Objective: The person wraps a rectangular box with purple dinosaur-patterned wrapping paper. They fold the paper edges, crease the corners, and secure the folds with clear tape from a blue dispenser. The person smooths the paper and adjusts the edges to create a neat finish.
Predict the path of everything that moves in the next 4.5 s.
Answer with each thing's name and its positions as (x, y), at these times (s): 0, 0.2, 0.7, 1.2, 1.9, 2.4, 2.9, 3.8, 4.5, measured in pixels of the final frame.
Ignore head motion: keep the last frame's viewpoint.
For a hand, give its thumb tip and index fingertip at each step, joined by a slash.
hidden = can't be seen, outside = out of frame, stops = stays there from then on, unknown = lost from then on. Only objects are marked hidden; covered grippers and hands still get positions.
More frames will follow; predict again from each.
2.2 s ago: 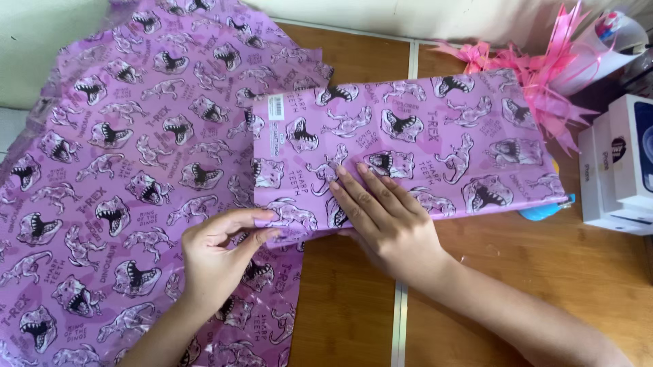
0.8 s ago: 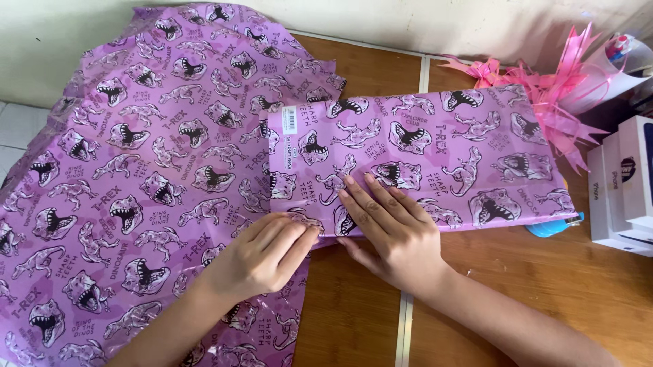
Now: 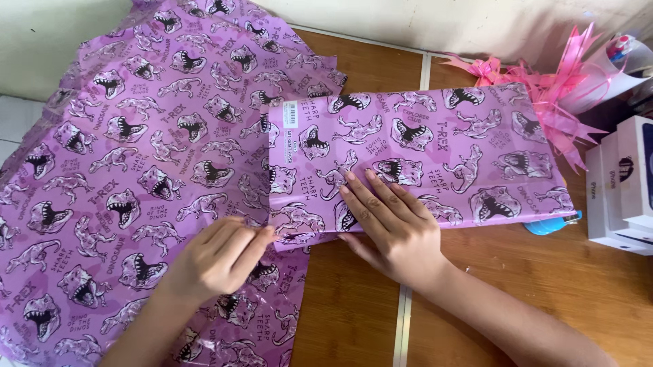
left hand: (264, 239)/(267, 229) (267, 244)/(258, 238) (301, 267)/(315, 249) (290, 255)/(270, 235) (290, 244)/(275, 230) (288, 238)/(268, 227) (294, 241)/(287, 219) (266, 145)/(269, 96) (255, 124)/(273, 108)
right hand: (342, 228)/(345, 188) (341, 229)/(344, 187) (341, 227)/(344, 186) (334, 229)/(343, 187) (342, 224)/(338, 201) (353, 218)/(335, 206) (348, 220)/(335, 206) (348, 205)/(355, 164) (315, 107)/(320, 112)

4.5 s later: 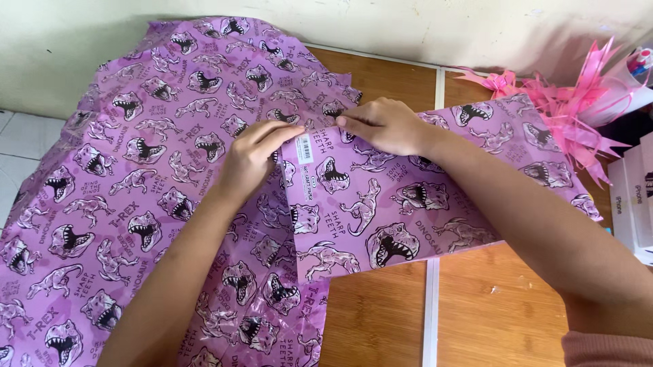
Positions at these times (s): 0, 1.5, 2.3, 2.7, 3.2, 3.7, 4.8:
left hand: (277, 143)/(297, 128) (339, 146)/(334, 135) (330, 139)/(322, 139) (311, 138)/(302, 140) (294, 140)/(289, 140) (273, 123)/(276, 131) (337, 281)/(339, 268)
right hand: (339, 126)/(341, 130) (338, 128)/(341, 133) (335, 128)/(341, 134) (334, 127)/(338, 133) (336, 126)/(339, 133) (336, 125)/(342, 134) (381, 209)/(371, 144)

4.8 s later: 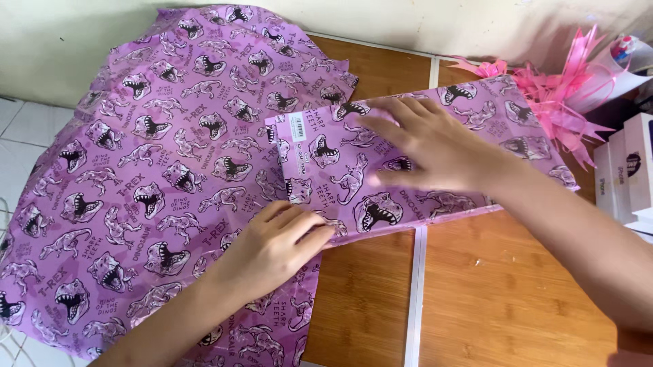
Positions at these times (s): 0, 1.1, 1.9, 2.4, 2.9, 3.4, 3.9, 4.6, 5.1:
box wrapped in purple dinosaur paper: (420, 161) (431, 140) (438, 151) (452, 150) (456, 144) (469, 146) stops
left hand: (326, 245)/(328, 233) (326, 204)/(325, 188) (354, 307)/(357, 228) (368, 258)/(377, 231) (336, 268)/(336, 228) (246, 146)/(264, 140) (358, 130)/(355, 123) (341, 140)/(337, 140) (317, 146)/(298, 151)
right hand: (370, 181)/(362, 119) (417, 208)/(400, 202) (463, 226)/(434, 227) (454, 228)/(447, 222) (422, 205)/(421, 149) (421, 158)/(421, 106) (369, 128)/(365, 114) stops

